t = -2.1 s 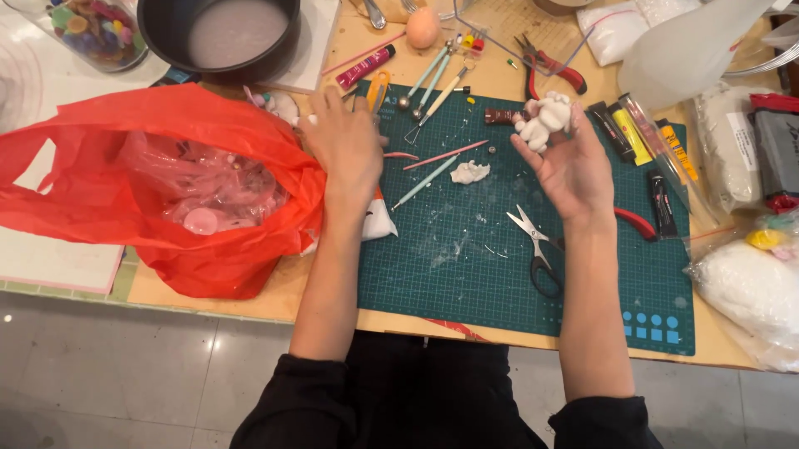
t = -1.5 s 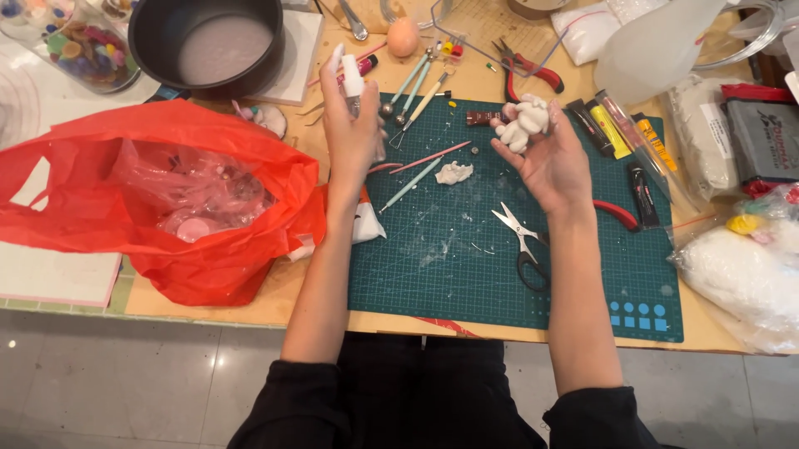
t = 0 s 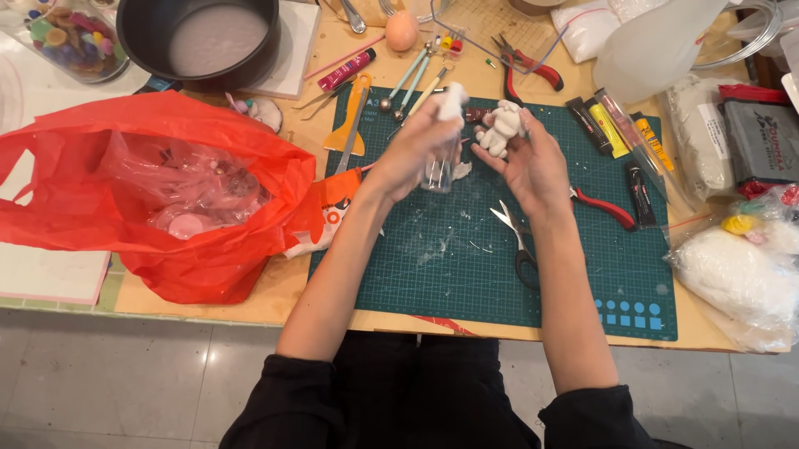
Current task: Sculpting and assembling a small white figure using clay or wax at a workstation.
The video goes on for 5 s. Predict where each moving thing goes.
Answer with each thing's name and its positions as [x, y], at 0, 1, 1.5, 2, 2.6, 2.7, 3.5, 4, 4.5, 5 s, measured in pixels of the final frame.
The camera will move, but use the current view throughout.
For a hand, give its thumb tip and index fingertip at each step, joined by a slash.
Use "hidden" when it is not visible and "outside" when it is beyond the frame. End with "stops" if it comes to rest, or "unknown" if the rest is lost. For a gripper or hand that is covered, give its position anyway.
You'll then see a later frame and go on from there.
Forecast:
white clay figure: [499, 128] [504, 131] [500, 133] [496, 134] [547, 118] [534, 124] [489, 134] [483, 138] [486, 140] [478, 151]
small clear spray bottle: [443, 141] [476, 132] [472, 142] [445, 107] [316, 113] [293, 114] stops
left hand: [456, 122]/[466, 101] [494, 148]/[491, 93] [483, 158]/[507, 114] [453, 120]/[448, 76] [321, 70]/[277, 42] [414, 90]/[376, 52] [494, 137]/[463, 70] [502, 150]/[478, 75] [485, 159]/[483, 78] [479, 147]/[471, 76]
right hand: [527, 111]/[500, 105] [531, 114]/[503, 109] [525, 118]/[499, 114] [523, 117]/[496, 114] [582, 103]/[552, 94] [568, 105]/[537, 98] [518, 117]/[483, 115] [507, 122]/[476, 121] [512, 122]/[476, 122] [504, 128]/[470, 130]

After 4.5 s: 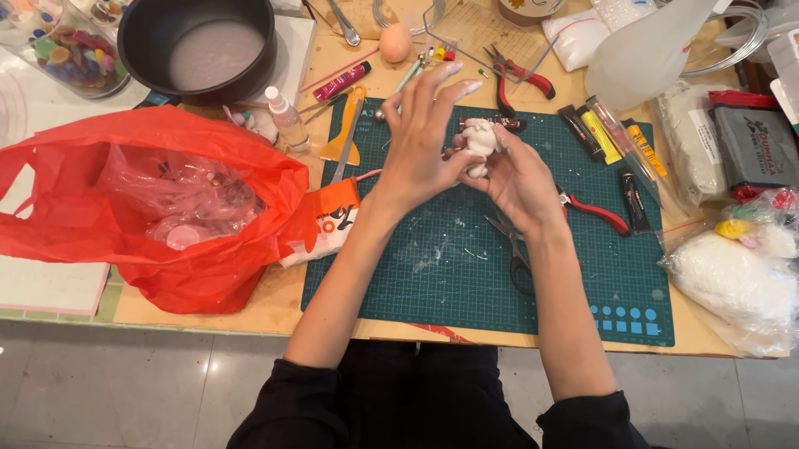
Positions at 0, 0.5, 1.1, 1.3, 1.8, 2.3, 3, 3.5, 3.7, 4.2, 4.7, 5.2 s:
white clay figure: [478, 143] [471, 154] [469, 158] [470, 158] [472, 157] [474, 154] stops
left hand: [478, 162]/[473, 83] [471, 151]/[461, 81] [465, 152]/[472, 84] [472, 152]/[485, 84] [476, 152]/[492, 91] [473, 167]/[481, 91] [480, 160]/[504, 111] [482, 164]/[507, 112] [484, 168]/[504, 110] [460, 153]/[479, 104] [484, 154]/[504, 127] [481, 156]/[505, 128]
right hand: [503, 126]/[468, 126] [496, 132]/[463, 135] [493, 133]/[460, 136] [493, 134]/[461, 138] [488, 136]/[459, 141] [496, 131]/[461, 135] [499, 132]/[468, 131] [496, 136]/[467, 136] [497, 134]/[466, 133] stops

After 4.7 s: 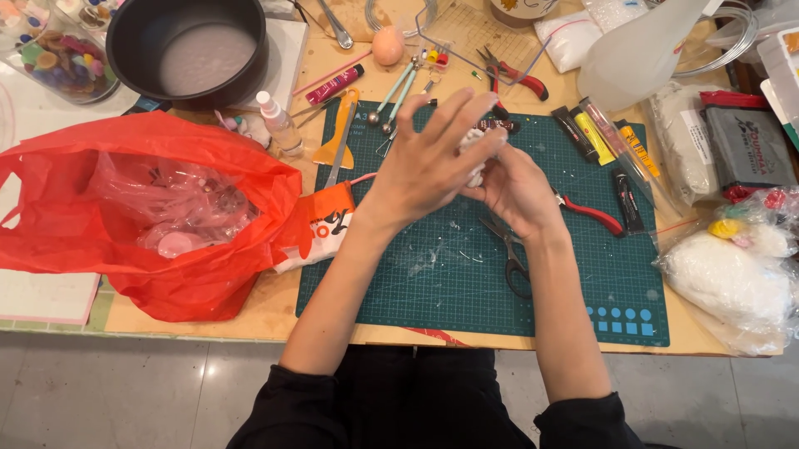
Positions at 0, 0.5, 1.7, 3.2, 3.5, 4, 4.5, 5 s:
white clay figure: [473, 155] [473, 155] [498, 132] [502, 139] [505, 140] [532, 137] [533, 145] [533, 153]
left hand: [478, 157]/[498, 130] [476, 159]/[499, 131] [479, 179]/[478, 140] [506, 204]/[513, 183] [487, 191]/[500, 171] [476, 124]/[475, 93] [479, 142]/[479, 108] [495, 152]/[506, 103]
right hand: [498, 136]/[468, 139] [497, 136]/[465, 138] [531, 118]/[496, 106] [534, 127]/[497, 120] [540, 125]/[502, 120] [529, 143]/[522, 120] [531, 157]/[526, 126] [561, 162]/[565, 137]

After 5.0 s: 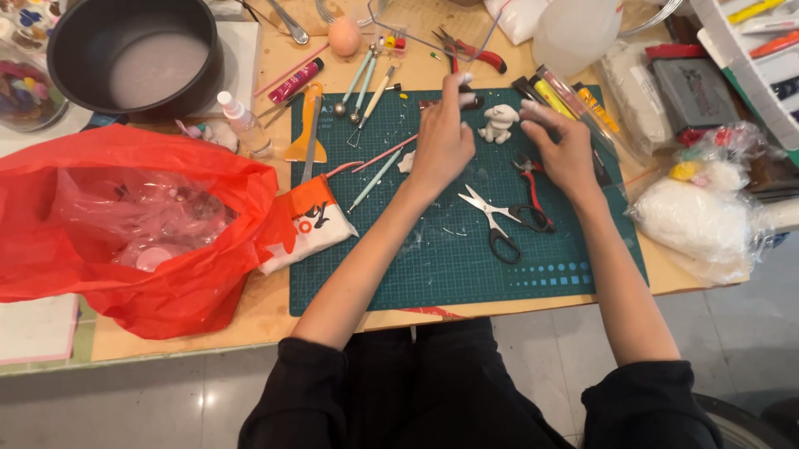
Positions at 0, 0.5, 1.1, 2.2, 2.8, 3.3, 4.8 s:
small lump of white clay: [407, 162] [407, 162] [407, 162] [410, 157] [410, 160] hidden [436, 152]
left hand: [462, 125]/[465, 75] [494, 119]/[476, 77] [497, 119]/[479, 76] [413, 150]/[411, 147] [421, 165]/[418, 153] [434, 142]/[436, 124] [516, 89]/[510, 84]
right hand: [525, 127]/[525, 103] [510, 124]/[505, 107] [509, 118]/[506, 102] [422, 157]/[423, 148] [425, 157]/[431, 152] [439, 148]/[427, 151] [558, 120]/[546, 105]

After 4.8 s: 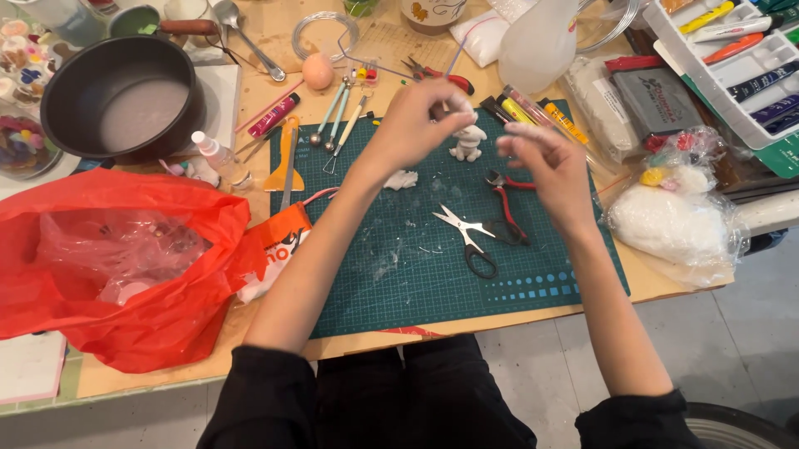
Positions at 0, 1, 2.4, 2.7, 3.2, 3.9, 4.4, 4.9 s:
right hand: [517, 143]/[505, 129] [482, 141]/[494, 112] [494, 142]/[497, 122] [494, 141]/[494, 121] [491, 135]/[490, 120] [482, 140]/[490, 120] stops

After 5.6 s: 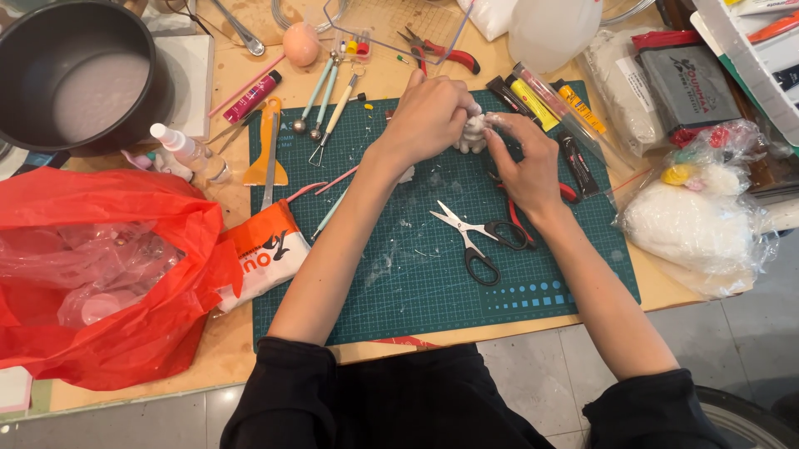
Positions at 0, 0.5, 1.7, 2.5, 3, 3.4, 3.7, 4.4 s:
white clay figure: [473, 132] [470, 131] [474, 145] [475, 144] [474, 142] [472, 145] [471, 146] [465, 147]
left hand: [458, 111]/[470, 115] [443, 116]/[466, 100] [455, 185]/[466, 141] [456, 185]/[465, 146] [458, 182]/[467, 135] [454, 183]/[466, 143] [447, 180]/[457, 140] [393, 185]/[392, 182]
right hand: [486, 134]/[489, 117] [476, 150]/[505, 110] [475, 159]/[479, 124] [474, 158]/[482, 125] [473, 157]/[481, 127] [473, 158]/[480, 127] [472, 159]/[481, 126] [419, 199]/[416, 160]

